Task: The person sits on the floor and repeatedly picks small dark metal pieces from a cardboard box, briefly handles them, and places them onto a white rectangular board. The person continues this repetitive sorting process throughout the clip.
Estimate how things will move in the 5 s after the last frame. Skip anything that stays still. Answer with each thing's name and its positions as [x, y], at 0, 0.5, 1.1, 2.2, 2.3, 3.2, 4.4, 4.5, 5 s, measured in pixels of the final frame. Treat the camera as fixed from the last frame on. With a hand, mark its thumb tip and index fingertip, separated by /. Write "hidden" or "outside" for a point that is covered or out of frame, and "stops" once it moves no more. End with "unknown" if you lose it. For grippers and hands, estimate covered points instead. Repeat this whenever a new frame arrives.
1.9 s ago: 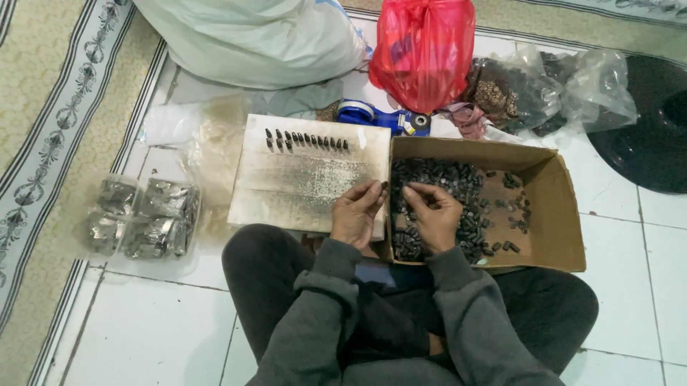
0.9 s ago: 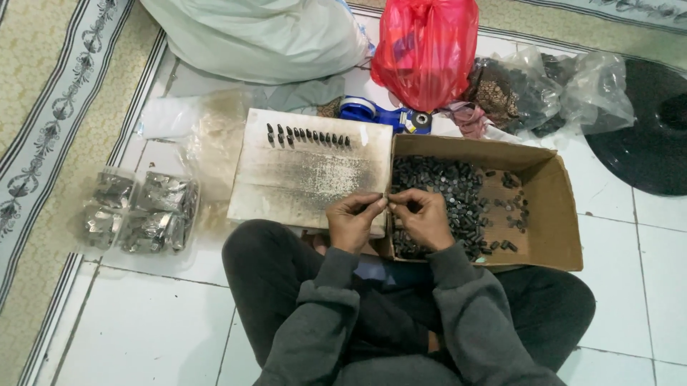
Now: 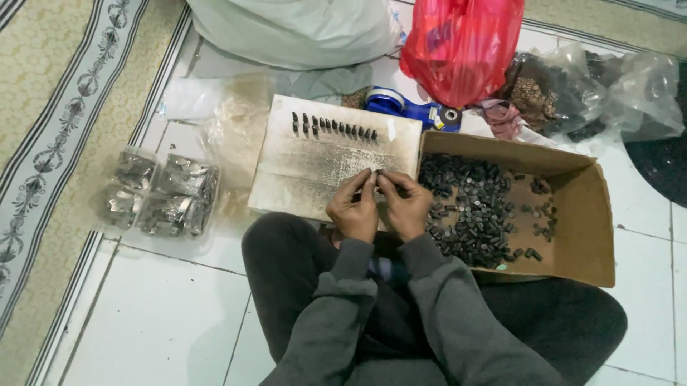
small dark metal piece: [376, 174] [326, 137] stops
small dark metal piece: hidden hidden hidden hidden hidden [425, 186] [404, 188] stops
left hand: [374, 178]/[367, 172] [326, 154]/[321, 148] [327, 158]/[319, 151] [432, 230]/[428, 234] [430, 229]/[427, 232] [432, 193]/[426, 178] [405, 192]/[393, 185] [405, 193]/[393, 185] [404, 187]/[394, 180]
right hand: [378, 179]/[382, 173] [331, 152]/[337, 140] [328, 151]/[332, 140] [441, 225]/[444, 220] [441, 225]/[446, 219] [460, 197]/[463, 194] [413, 193]/[411, 186] [413, 193]/[410, 187] [411, 194]/[412, 180]

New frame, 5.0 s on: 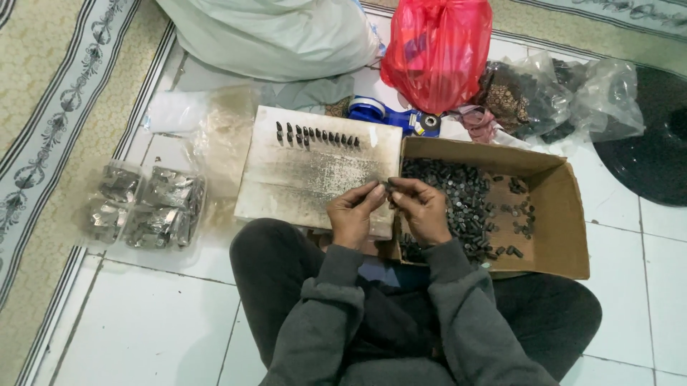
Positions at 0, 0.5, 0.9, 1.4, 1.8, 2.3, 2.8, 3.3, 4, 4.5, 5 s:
small dark metal piece: [386, 184] [359, 177] [321, 149] [315, 148] [315, 144] stops
left hand: [384, 188]/[375, 181] [353, 181]/[343, 171] [312, 165]/[301, 159] [308, 155]/[304, 153] [310, 158]/[306, 156] [390, 191]/[398, 185] [417, 225]/[407, 222] [415, 207]/[414, 217] [400, 187]/[399, 184] [397, 189]/[390, 181] [401, 194]/[395, 184]
right hand: [392, 194]/[392, 181] [363, 182]/[363, 176] [330, 160]/[332, 139] [320, 154]/[317, 141] [324, 158]/[321, 146] [451, 187]/[452, 181] [429, 230]/[439, 224] [434, 217]/[435, 215] [441, 193]/[441, 188] [405, 187]/[411, 180] [406, 198]/[406, 192]

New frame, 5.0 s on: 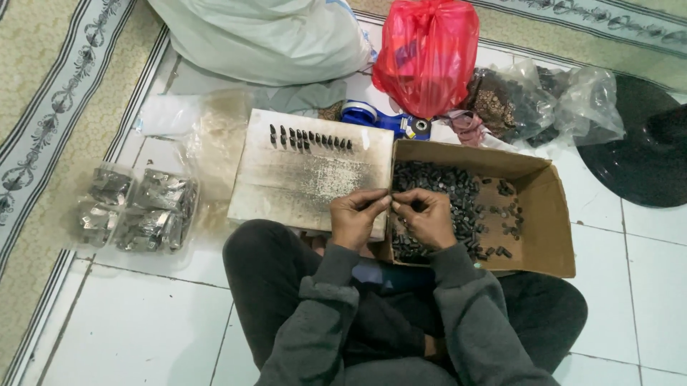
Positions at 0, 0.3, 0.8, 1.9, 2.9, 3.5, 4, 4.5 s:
small dark metal piece: [391, 195] [391, 193] [392, 194] [369, 186] [315, 148] stops
left hand: [390, 197]/[383, 188] [390, 195]/[380, 185] [393, 194]/[383, 186] [366, 188]/[359, 182] [307, 158]/[306, 154] [344, 175]/[343, 171] [413, 233]/[410, 237] [409, 235]/[404, 236]
right hand: [395, 201]/[394, 195] [395, 201]/[396, 192] [393, 203]/[394, 191] [374, 190]/[373, 184] [318, 161]/[319, 148] [382, 172]/[388, 159] [427, 223]/[427, 218] [424, 234]/[426, 228]

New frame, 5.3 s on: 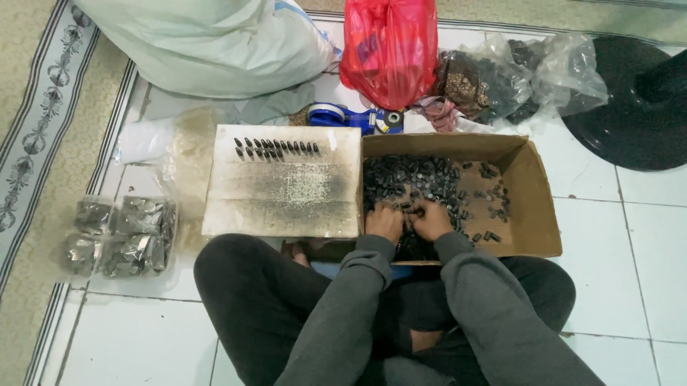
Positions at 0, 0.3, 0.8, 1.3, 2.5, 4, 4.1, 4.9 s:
small dark metal piece: hidden hidden hidden [412, 201] [352, 191] [313, 178] [303, 171] [290, 159]
left hand: [395, 218]/[392, 224] [392, 215]/[391, 223] [397, 223]/[394, 232] [405, 205]/[399, 197] [346, 196]/[336, 188] [303, 191]/[289, 179] [294, 185]/[285, 182] [282, 171]/[279, 172]
right hand: [410, 216]/[412, 211] [412, 213]/[413, 209] [416, 215]/[415, 210] [424, 202]/[426, 199] [354, 194]/[357, 188] [317, 184]/[317, 172] [310, 180]/[310, 168] [295, 170]/[295, 168]

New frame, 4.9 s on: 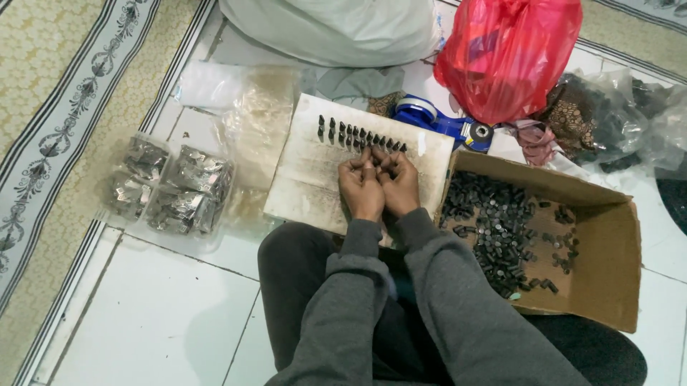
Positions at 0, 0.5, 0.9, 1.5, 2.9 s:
left hand: [366, 165]/[361, 165] [379, 181]/[373, 179] [469, 250]/[466, 236] [445, 230]/[439, 236] [454, 227]/[448, 215]
right hand: [378, 167]/[381, 166] [415, 180]/[423, 173] [491, 233]/[494, 227] [457, 240]/[455, 238] [469, 226]/[477, 216]

